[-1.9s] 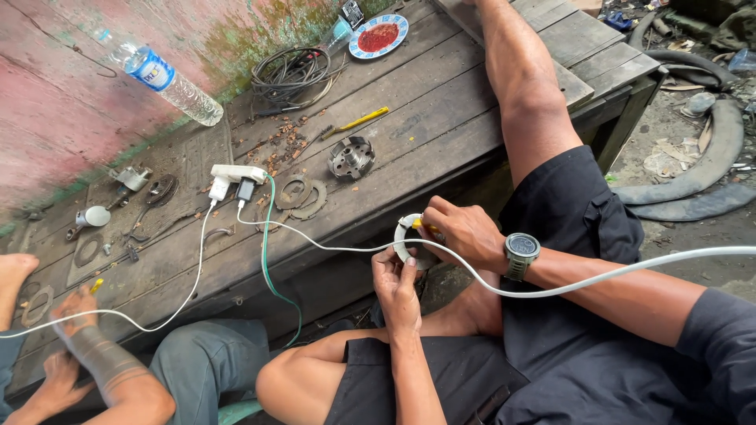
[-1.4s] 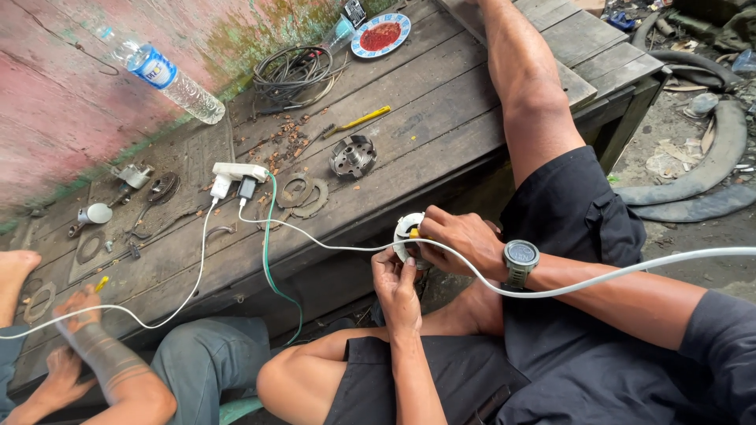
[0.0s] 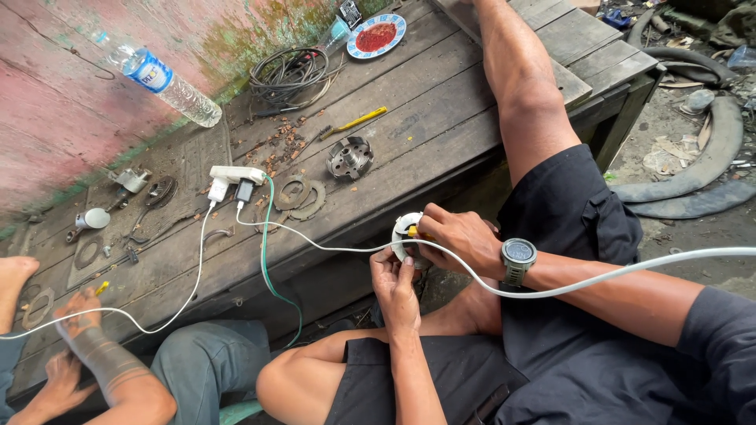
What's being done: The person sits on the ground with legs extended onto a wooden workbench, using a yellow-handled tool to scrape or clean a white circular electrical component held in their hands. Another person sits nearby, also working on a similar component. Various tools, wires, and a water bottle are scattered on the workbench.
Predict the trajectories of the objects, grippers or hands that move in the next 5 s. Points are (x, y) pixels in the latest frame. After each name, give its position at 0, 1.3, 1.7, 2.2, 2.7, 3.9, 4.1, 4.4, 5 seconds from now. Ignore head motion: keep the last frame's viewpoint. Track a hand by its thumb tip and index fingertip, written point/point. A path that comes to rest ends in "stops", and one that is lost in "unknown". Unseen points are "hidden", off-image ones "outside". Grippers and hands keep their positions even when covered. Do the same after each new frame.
yellow-handled utility knife: (413, 230) (413, 233) (412, 234) (416, 226) (409, 244) (411, 239) (409, 243) stops
right hand: (418, 247)/(424, 235) (420, 248)/(423, 238) (416, 247)/(423, 240) (421, 244)/(426, 233) (415, 251)/(424, 249) (417, 247)/(424, 245) (416, 248)/(424, 246) stops

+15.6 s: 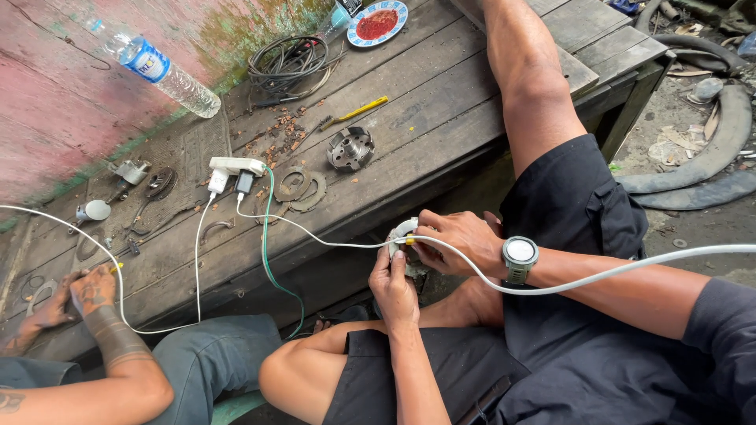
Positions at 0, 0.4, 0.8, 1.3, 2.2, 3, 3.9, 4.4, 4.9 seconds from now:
left hand: (400, 249)/(395, 230) (400, 249)/(396, 230) (404, 250)/(403, 234) (398, 249)/(388, 228) (392, 247)/(390, 234) (388, 246)/(389, 236) (382, 255)/(384, 230) (365, 251)/(384, 231) (367, 247)/(387, 235)

